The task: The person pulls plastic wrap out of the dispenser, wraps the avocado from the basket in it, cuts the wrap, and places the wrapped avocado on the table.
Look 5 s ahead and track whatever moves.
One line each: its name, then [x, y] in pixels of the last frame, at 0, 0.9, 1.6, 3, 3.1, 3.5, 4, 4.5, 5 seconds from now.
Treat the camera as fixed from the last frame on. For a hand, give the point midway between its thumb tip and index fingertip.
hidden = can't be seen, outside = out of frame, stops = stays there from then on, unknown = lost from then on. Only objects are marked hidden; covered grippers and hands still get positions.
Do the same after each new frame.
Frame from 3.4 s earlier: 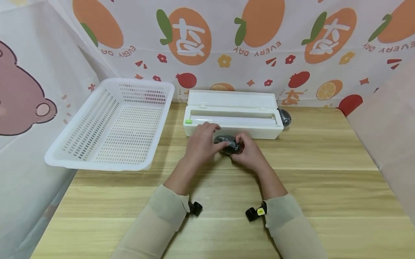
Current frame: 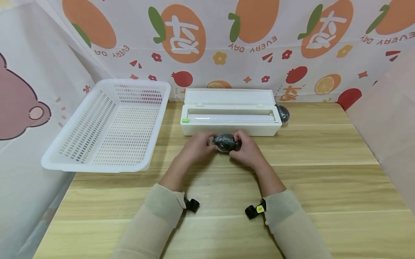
dark avocado in plastic wrap: [225, 142] [225, 143] [225, 143] [223, 149] [222, 149] [218, 152] [216, 148] [218, 153] [218, 151]
left hand: [207, 142] [213, 142] [216, 147] [212, 147] [211, 147] [205, 135] [203, 140] [205, 143] [207, 146]
right hand: [224, 147] [221, 146] [222, 139] [209, 147] [209, 148] [204, 151] [202, 160] [207, 152] [207, 149]

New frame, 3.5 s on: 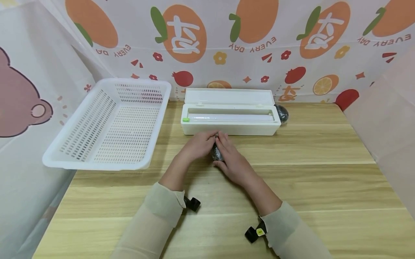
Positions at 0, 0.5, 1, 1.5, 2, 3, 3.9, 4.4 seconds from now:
left hand: [206, 134] [203, 139] [205, 142] [207, 144] [202, 143] [209, 140] [206, 144] [207, 144]
right hand: [204, 150] [202, 159] [207, 150] [207, 148] [205, 147] [207, 150] [209, 146] [212, 142]

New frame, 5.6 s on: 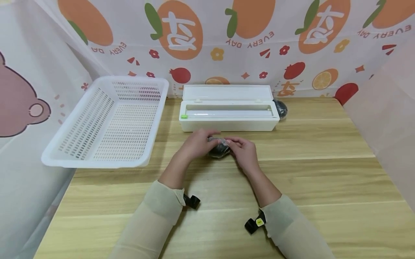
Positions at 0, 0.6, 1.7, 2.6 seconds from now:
left hand: [211, 138] [217, 148] [211, 134] [208, 134]

